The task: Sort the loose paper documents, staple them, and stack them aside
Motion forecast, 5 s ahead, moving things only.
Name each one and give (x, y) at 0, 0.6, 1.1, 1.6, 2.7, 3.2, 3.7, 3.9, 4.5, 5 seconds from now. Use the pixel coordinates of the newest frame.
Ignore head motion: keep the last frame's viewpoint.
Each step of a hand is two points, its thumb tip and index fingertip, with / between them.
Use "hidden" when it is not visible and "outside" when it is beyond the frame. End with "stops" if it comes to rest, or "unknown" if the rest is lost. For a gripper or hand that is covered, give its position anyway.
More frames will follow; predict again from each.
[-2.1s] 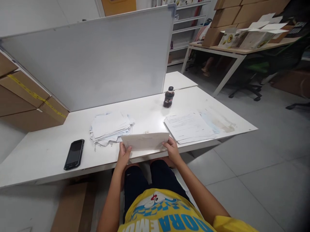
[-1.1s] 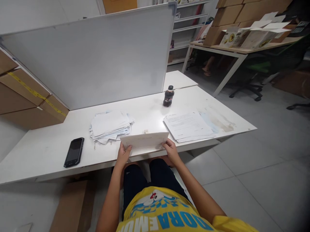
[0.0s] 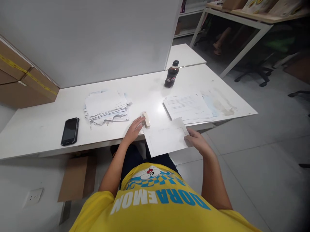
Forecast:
white paper set with faint print: (166, 137) (167, 132) (182, 119) (188, 111) (183, 111) stops
small cream stapler: (146, 119) (146, 117) (145, 118) (141, 116) stops
left hand: (143, 125)/(146, 119) (149, 126)/(151, 122) (148, 127)/(150, 121) (147, 127)/(149, 122) (109, 111)/(110, 107) (114, 107)/(107, 104) (111, 106)/(107, 106) (112, 106)/(107, 105) (113, 105)/(107, 102) (104, 105)/(105, 108)
right hand: (186, 137)/(179, 131) (187, 135)/(182, 128) (204, 123)/(200, 121) (203, 111)/(207, 104) unknown

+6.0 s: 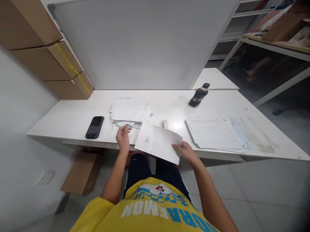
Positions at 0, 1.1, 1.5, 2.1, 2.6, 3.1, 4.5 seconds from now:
white paper set with small printed code: (158, 142) (158, 137) (159, 137) (163, 128) (162, 135) (176, 149) (179, 143)
left hand: (127, 126)/(128, 124) (155, 149)/(162, 139) (160, 150)/(165, 139) (146, 130)/(142, 122) (141, 126)/(142, 127) (148, 128)/(149, 129) (158, 138)/(162, 133)
right hand: (172, 143)/(171, 144) (176, 132)/(170, 131) (171, 136)/(168, 133) (175, 135)/(174, 129) (177, 141)/(174, 137) (193, 155)/(189, 147) (166, 135)/(161, 126)

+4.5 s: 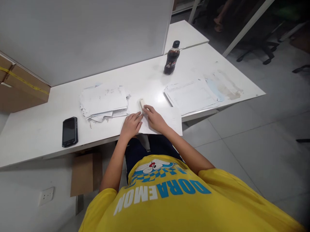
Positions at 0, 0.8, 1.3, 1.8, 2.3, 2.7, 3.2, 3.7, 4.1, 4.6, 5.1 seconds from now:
white paper set with small printed code: (161, 121) (158, 112) (159, 113) (159, 114) (159, 114) (158, 115) (158, 115) (176, 104) (189, 97) (194, 96) (194, 96)
white paper set with dark smudges: (106, 100) (106, 100) (106, 100) (106, 100) (106, 100) (106, 100) (106, 100) (106, 100) (106, 100) (103, 103) (140, 117)
small cream stapler: (143, 106) (136, 104) (135, 105) (136, 106) (135, 106) stops
left hand: (141, 123)/(144, 116) (138, 121)/(138, 117) (138, 121)/(139, 116) (140, 123)/(140, 116) (140, 123)/(140, 117) (140, 123)/(139, 117) (140, 123)/(139, 116) (130, 119)/(129, 111) (133, 119)/(134, 115) (122, 111)/(117, 102) (142, 132)/(150, 123)
right hand: (147, 117)/(140, 110) (137, 112)/(134, 113) (139, 113)/(135, 114) (140, 114)/(135, 113) (140, 114)/(136, 115) (141, 114)/(136, 115) (155, 129)/(145, 120) unknown

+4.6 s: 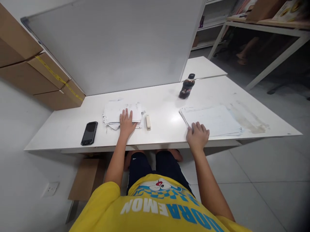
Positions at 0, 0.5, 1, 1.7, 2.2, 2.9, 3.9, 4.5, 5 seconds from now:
white paper set with dark smudges: (123, 113) (153, 131) (164, 127) (163, 134) (162, 142) (170, 141) (150, 139) (201, 123) (207, 120)
white paper set with printed table: hidden (121, 111) (121, 111) (121, 111) (121, 111) (121, 111) (121, 111) (121, 111) (125, 118)
left hand: (137, 123)/(134, 114) (152, 145)/(160, 139) (151, 146)/(138, 125) (145, 137)/(146, 132) (145, 145)/(146, 152) (154, 142)/(155, 151) (149, 138)/(155, 145) (134, 120)/(132, 114) (136, 125)/(139, 121)
right hand: (188, 128)/(189, 124) (163, 139)/(161, 135) (179, 132)/(179, 130) (175, 134)/(176, 130) (179, 141)/(182, 131) (156, 136)/(150, 130) (165, 154)/(155, 143) (205, 134)/(199, 129) (197, 139)/(193, 138)

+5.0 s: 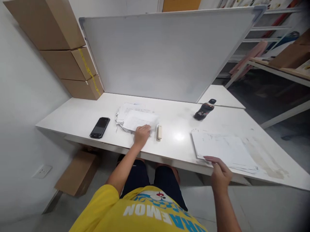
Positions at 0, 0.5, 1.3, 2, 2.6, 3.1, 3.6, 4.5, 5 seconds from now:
white paper set with printed table: (140, 121) (161, 149) (172, 154) (170, 157) (173, 153) (175, 150) (181, 150) stops
white printed papers with blank back: hidden (157, 128) (170, 134) (133, 114) stops
small cream stapler: (159, 132) (159, 132) (159, 132) (159, 132) (159, 132) (159, 132) (164, 130) stops
left hand: (150, 130)/(152, 128) (168, 168)/(176, 162) (151, 143)/(149, 137) (137, 126)/(132, 118) (155, 146)/(157, 139) (157, 150)/(159, 141) (159, 153)/(162, 145) stops
right hand: (212, 162)/(207, 160) (176, 153)/(173, 151) (191, 160)/(188, 159) (189, 165)/(184, 154) (191, 157)/(185, 145) (191, 146)/(191, 134) (169, 141)/(161, 136) (167, 140)/(161, 138) (172, 156)/(166, 146)

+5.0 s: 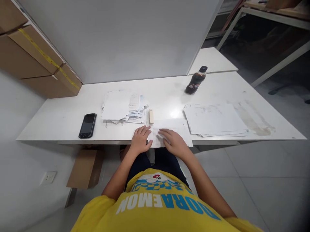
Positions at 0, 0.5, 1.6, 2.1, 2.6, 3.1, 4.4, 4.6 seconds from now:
white paper set with printed table: (170, 133) (201, 128) (215, 122) stops
white printed papers with blank back: (116, 106) (116, 106) (115, 105) (124, 103) (129, 102) (148, 132) (168, 134) (167, 132)
left hand: (152, 140)/(153, 133) (125, 117)/(126, 111) (127, 113)/(124, 109) (128, 113)/(127, 111) (121, 116)/(125, 114) (125, 122)/(124, 120) (143, 128)/(143, 122) (149, 132)/(150, 126)
right hand: (164, 140)/(157, 131) (201, 140)/(207, 132) (184, 139)/(183, 130) (182, 139)/(182, 129) (182, 139)/(184, 129) (163, 127)/(160, 120) (185, 135)/(184, 125) (185, 130)/(187, 120)

